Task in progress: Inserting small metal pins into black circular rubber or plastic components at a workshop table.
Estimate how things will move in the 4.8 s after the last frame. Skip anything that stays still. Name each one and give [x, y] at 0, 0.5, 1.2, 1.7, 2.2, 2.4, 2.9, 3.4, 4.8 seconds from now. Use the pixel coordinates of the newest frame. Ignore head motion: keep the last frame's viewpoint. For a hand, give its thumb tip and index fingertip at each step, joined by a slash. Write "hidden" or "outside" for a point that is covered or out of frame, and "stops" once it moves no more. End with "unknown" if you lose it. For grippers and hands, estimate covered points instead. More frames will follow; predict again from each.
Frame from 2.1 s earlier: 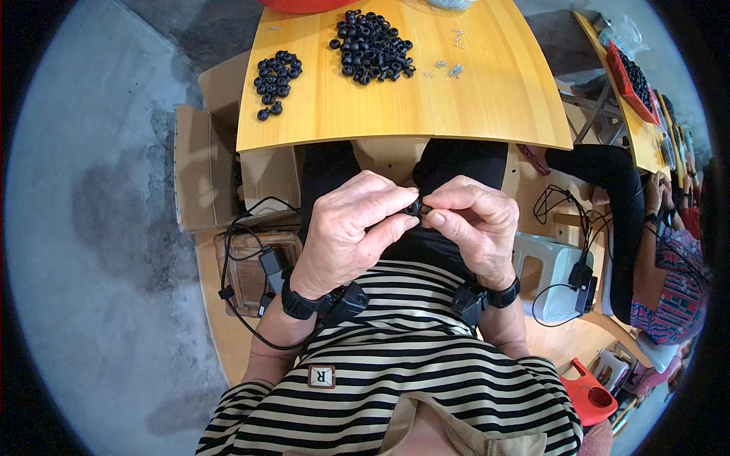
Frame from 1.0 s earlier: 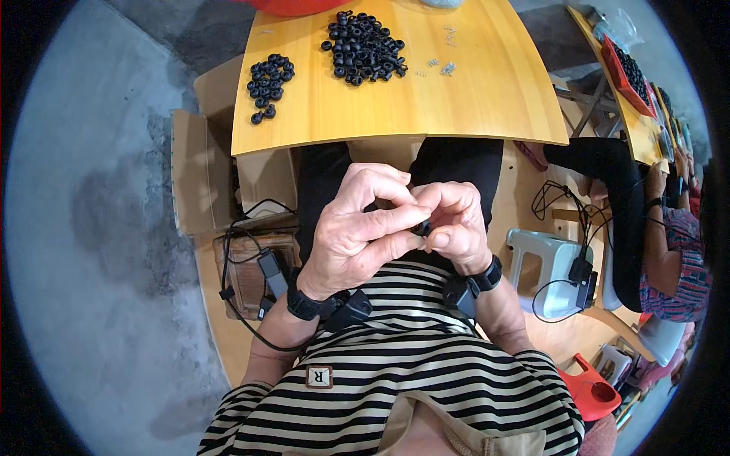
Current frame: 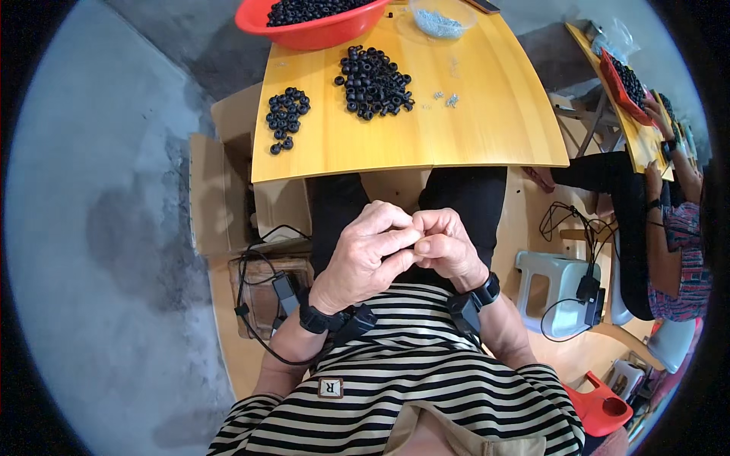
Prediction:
left hand: [415, 251]/[421, 234] [419, 252]/[425, 235] [417, 255]/[422, 237] [413, 265]/[418, 250] [416, 256]/[421, 240] [415, 255]/[418, 237] [415, 254]/[419, 235] [419, 260]/[423, 238] [290, 170]/[281, 158]
right hand: [417, 242]/[420, 248] [414, 250]/[397, 236] [403, 256]/[385, 226] [404, 262]/[389, 246] [404, 251]/[397, 239] [405, 249]/[400, 242] [410, 245]/[404, 241] [418, 249]/[404, 245] [397, 182]/[389, 192]

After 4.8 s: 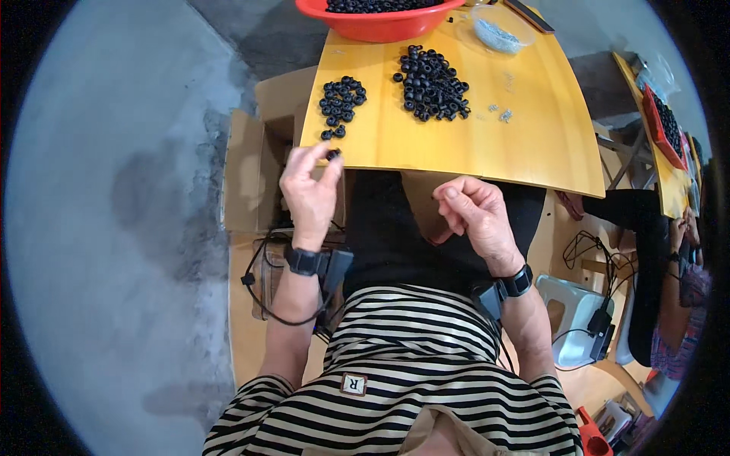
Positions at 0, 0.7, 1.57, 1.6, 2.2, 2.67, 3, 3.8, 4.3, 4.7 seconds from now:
black round ring component: [333, 154] [322, 125] [313, 122] stops
black round ring component: hidden hidden hidden hidden [441, 131] [441, 131] [441, 131] [419, 137] [433, 180] [440, 205]
left hand: [339, 159]/[331, 145] [325, 127]/[314, 118] [355, 162]/[343, 144] [358, 163]/[346, 145] [377, 175]/[373, 160] [392, 174]/[390, 163] [401, 177]/[398, 167] [419, 145]/[420, 128] [430, 193]/[432, 168] [435, 218]/[439, 195]
right hand: [447, 188]/[437, 196] [460, 148]/[458, 148] [443, 139]/[443, 106] [450, 135]/[451, 104] [482, 135]/[482, 127] [456, 136]/[457, 121] [457, 132]/[459, 125] [480, 130]/[481, 128] [457, 174]/[441, 184] [448, 203]/[445, 214]

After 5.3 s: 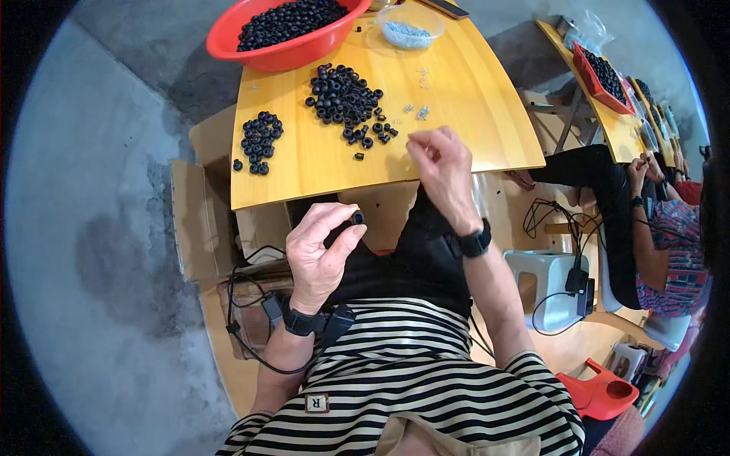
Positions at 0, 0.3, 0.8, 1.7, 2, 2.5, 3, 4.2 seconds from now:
black round ring component: [357, 218] [359, 217] [366, 225] [382, 243] [381, 242] [367, 232] [354, 223] [372, 233]
small metal pin: hidden hidden [396, 196] [386, 243] [379, 238] [367, 229] [356, 221] [369, 233]
left hand: [361, 229]/[356, 209] [362, 229]/[357, 207] [368, 238]/[364, 214] [386, 254]/[381, 232] [385, 255]/[380, 230] [379, 242]/[374, 220] [360, 233]/[353, 213] [369, 246]/[367, 218]
right hand: [411, 147]/[411, 144] [405, 124]/[406, 121] [404, 195]/[404, 190] [399, 224]/[395, 230] [389, 235]/[381, 244] [374, 224]/[379, 240] [371, 160]/[372, 150] [382, 212]/[379, 203]

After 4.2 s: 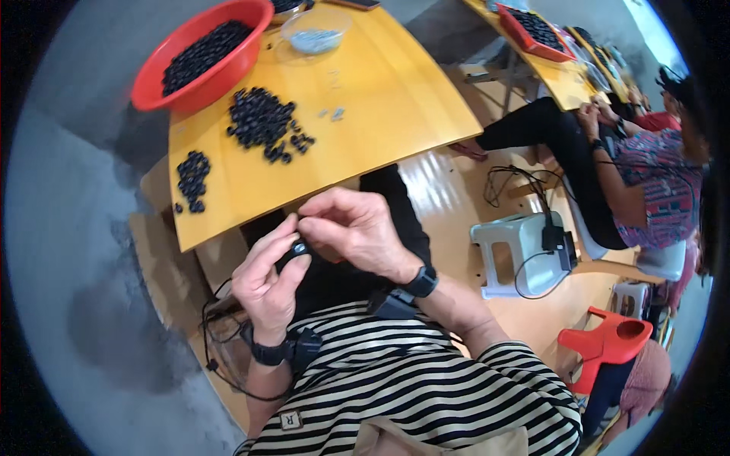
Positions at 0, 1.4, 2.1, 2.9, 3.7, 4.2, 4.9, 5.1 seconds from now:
black round ring component: [299, 247] [303, 249] [306, 243] [309, 247] [309, 253] [310, 255] [323, 257] [324, 255]
small black cylindrical plug: hidden [305, 218] [314, 238] [312, 245] [313, 253] [313, 254] hidden hidden
left hand: [304, 259]/[294, 233] [311, 260]/[300, 236] [313, 257]/[302, 232] [315, 257]/[301, 233] [313, 264]/[302, 240] [312, 261]/[305, 242] [330, 269]/[319, 244] [332, 266]/[319, 243]
right hand: [306, 224]/[303, 216] [313, 223]/[308, 210] [324, 241]/[316, 228] [322, 251]/[317, 236] [323, 258]/[318, 245] [324, 259]/[321, 246] [329, 259]/[319, 255] [333, 255]/[327, 253]

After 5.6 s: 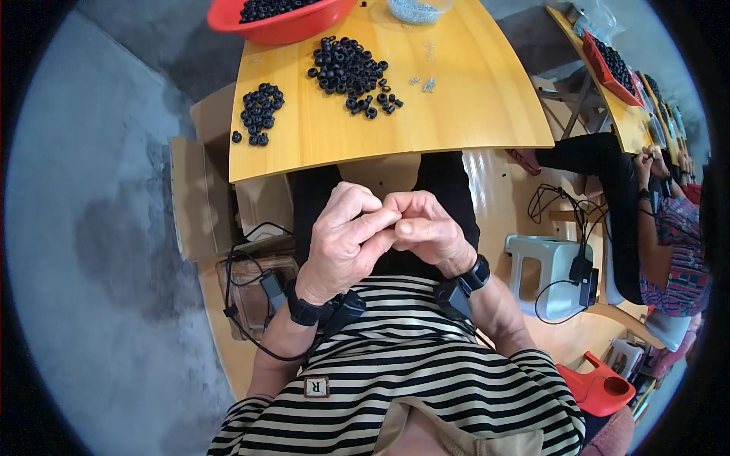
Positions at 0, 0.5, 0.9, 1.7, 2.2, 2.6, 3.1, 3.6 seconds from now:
black round ring component: hidden hidden hidden [383, 218] [275, 167] [247, 152] stops
left hand: [396, 232]/[400, 214] [397, 236]/[397, 213] [398, 240]/[396, 219] [388, 225]/[388, 202] [280, 177]/[271, 162] [252, 159]/[242, 147] [258, 130]/[241, 120] [320, 151]/[309, 131]
right hand: [398, 225]/[395, 229] [396, 232]/[398, 227] [387, 229]/[395, 226] [396, 206]/[391, 222] [387, 146]/[380, 154] [422, 112]/[421, 120] [412, 107]/[413, 102] [367, 118]/[377, 107]

